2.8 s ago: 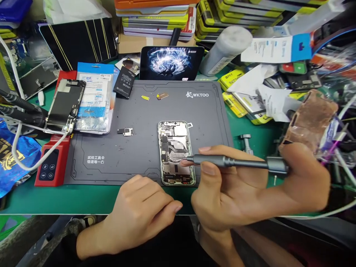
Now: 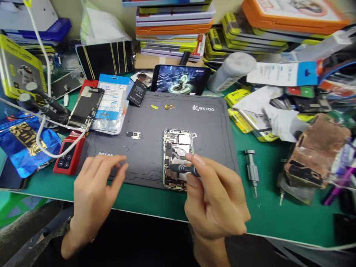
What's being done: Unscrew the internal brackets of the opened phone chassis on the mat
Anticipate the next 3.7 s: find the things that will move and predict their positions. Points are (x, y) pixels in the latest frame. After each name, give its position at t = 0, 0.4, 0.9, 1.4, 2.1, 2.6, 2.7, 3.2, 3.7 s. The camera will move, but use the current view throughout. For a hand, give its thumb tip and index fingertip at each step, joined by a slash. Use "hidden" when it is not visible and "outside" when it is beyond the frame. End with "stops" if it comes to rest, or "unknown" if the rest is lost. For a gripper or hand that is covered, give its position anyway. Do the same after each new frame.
dark grey precision screwdriver: (185, 169) (186, 170) (191, 172) (264, 187) (257, 182) (158, 162) (146, 165) (150, 162) (196, 168)
left hand: (123, 166)/(125, 162) (121, 154)/(122, 149) (129, 156)/(130, 156) (164, 175)/(166, 174) (160, 178)/(166, 174) (126, 172)/(129, 170) (118, 170)/(121, 170) (115, 171)/(118, 180) (162, 182)/(167, 166)
right hand: (189, 170)/(199, 162) (187, 172)/(200, 164) (192, 174)/(220, 164) (255, 187)/(339, 180) (259, 184)/(324, 173) (165, 175)/(163, 169) (154, 175)/(147, 169) (158, 172)/(153, 165) (210, 168)/(210, 149)

